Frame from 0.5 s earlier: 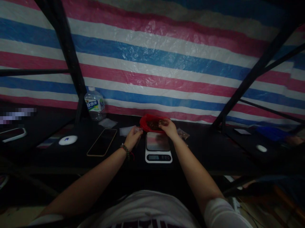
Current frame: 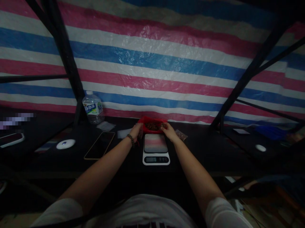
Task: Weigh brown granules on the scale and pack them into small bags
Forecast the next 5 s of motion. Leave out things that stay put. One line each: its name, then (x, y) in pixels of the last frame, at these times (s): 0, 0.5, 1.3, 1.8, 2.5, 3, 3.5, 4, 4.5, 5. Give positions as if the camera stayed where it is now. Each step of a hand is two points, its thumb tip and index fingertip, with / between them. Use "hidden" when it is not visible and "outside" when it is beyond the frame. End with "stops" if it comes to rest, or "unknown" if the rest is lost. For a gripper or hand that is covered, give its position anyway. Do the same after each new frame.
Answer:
small clear measuring cup: (162, 127) (165, 128) (157, 141) (154, 142) stops
right hand: (161, 128)/(162, 124) (163, 132)/(165, 122) (156, 144)/(156, 137) (160, 138)/(159, 134) (166, 137)/(166, 137) (167, 134)/(167, 136) (151, 130)/(147, 127) (154, 127)/(152, 127) (155, 130)/(152, 128) (158, 127)/(156, 126)

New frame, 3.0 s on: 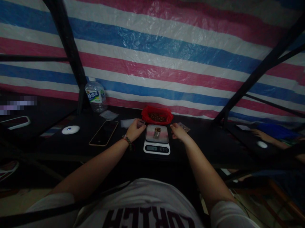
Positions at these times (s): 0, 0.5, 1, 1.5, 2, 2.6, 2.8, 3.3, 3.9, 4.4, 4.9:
small clear zip bag: (141, 126) (141, 126) (141, 126) (142, 126) (142, 126) (142, 127) (142, 127) (140, 125) (148, 124) (152, 125) (149, 124)
left hand: (145, 126)/(143, 122) (145, 127)/(144, 123) (145, 128)/(144, 124) (146, 128)/(145, 124) (146, 128)/(145, 124) (146, 128)/(145, 125) (146, 128)/(145, 125) (143, 124)/(143, 122) (151, 127)/(150, 123) (157, 128)/(156, 125) (156, 127)/(154, 123)
right hand: (170, 125)/(169, 128) (154, 121)/(150, 118) (157, 118)/(155, 118) (157, 121)/(155, 120) (161, 119)/(158, 117) (159, 127)/(156, 127) (158, 130)/(155, 129) (162, 127)/(158, 126) (172, 121)/(170, 119) (177, 120)/(174, 118) (170, 124)/(166, 120)

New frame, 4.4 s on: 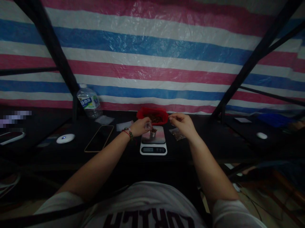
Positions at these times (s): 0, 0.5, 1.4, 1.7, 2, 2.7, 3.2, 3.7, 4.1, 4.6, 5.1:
small clear measuring cup: (153, 134) (153, 134) (153, 134) (153, 133) (154, 130) (143, 129) (155, 127) (152, 132) hidden hidden hidden
small clear zip bag: (147, 127) (144, 126) (144, 131) (138, 128) (138, 129) (141, 132) (137, 134) (139, 146) (150, 140) (151, 134) (157, 136)
left hand: (151, 129)/(151, 127) (150, 129)/(148, 124) (147, 135)/(146, 127) (142, 130)/(141, 126) (140, 133)/(141, 127) (145, 134)/(144, 129) (142, 130)/(141, 124) (143, 136)/(153, 134) (150, 146)/(157, 141) (154, 141)/(155, 139) (149, 132)/(148, 130)
right hand: (170, 119)/(168, 118) (163, 124)/(160, 120) (150, 125)/(147, 124) (154, 135)/(154, 125) (152, 133)/(151, 127) (144, 131)/(140, 126) (154, 131)/(150, 123) (151, 137)/(146, 131) (154, 137)/(155, 138) (157, 132)/(157, 130) (159, 130)/(158, 131)

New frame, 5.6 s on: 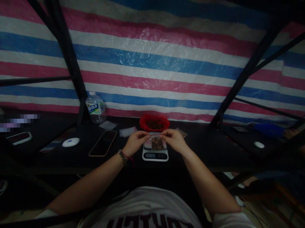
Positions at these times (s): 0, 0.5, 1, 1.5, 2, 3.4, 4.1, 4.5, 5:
small clear measuring cup: hidden hidden hidden hidden hidden (155, 139) (155, 138) (152, 131) (150, 122)
small clear zip bag: (156, 142) (154, 142) (154, 143) (154, 145) (156, 143) (192, 141) stops
left hand: (151, 136)/(150, 136) (150, 136)/(149, 137) (151, 140)/(150, 139) (152, 141)/(152, 141) (150, 139)/(149, 140) (138, 140)/(140, 129) (157, 143)/(159, 135) (152, 134)/(154, 127) (151, 125)/(152, 120)
right hand: (160, 136)/(160, 137) (159, 137)/(159, 137) (157, 139)/(155, 138) (154, 141)/(152, 140) (161, 137)/(162, 138) (193, 129)/(192, 129) (156, 126)/(151, 124) (150, 128)/(147, 125) (151, 126)/(150, 126)

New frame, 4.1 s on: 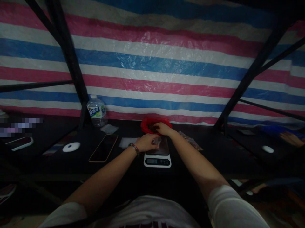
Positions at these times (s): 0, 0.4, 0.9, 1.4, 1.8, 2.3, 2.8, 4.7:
small clear measuring cup: (157, 142) (154, 135) (151, 125) (152, 128) (151, 127) stops
left hand: (159, 148)/(161, 140) (153, 138)/(156, 131) (152, 128)/(154, 123) (153, 131)/(152, 128) (153, 129)/(151, 128) (153, 131)/(151, 128) (151, 130)/(150, 125) (152, 129)/(149, 126)
right hand: (157, 130)/(152, 127) (151, 132)/(148, 128) (153, 130)/(152, 129) (155, 125)/(153, 125) (153, 127)/(151, 126) (152, 123)/(148, 122) (153, 134)/(151, 132) (155, 124)/(150, 123)

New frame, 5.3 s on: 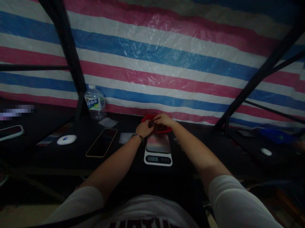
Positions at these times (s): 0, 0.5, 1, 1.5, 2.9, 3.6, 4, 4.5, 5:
small clear measuring cup: (151, 124) (150, 123) (151, 122) (161, 124) (163, 127) (163, 124) (163, 124) (163, 125) (161, 135)
left hand: (154, 126)/(151, 123) (153, 126)/(150, 121) (152, 124)/(151, 118) (143, 130)/(148, 131) (157, 128)/(157, 127) (163, 122)/(166, 120) (161, 118)/(164, 117) (160, 120)/(163, 120) (138, 137)/(139, 129)
right hand: (155, 122)/(153, 121) (158, 120)/(155, 118) (153, 122)/(153, 117) (160, 125)/(160, 120) (162, 130)/(162, 124) (160, 126)/(162, 121) (161, 126)/(162, 122) (161, 127)/(162, 121) (161, 138)/(160, 132)

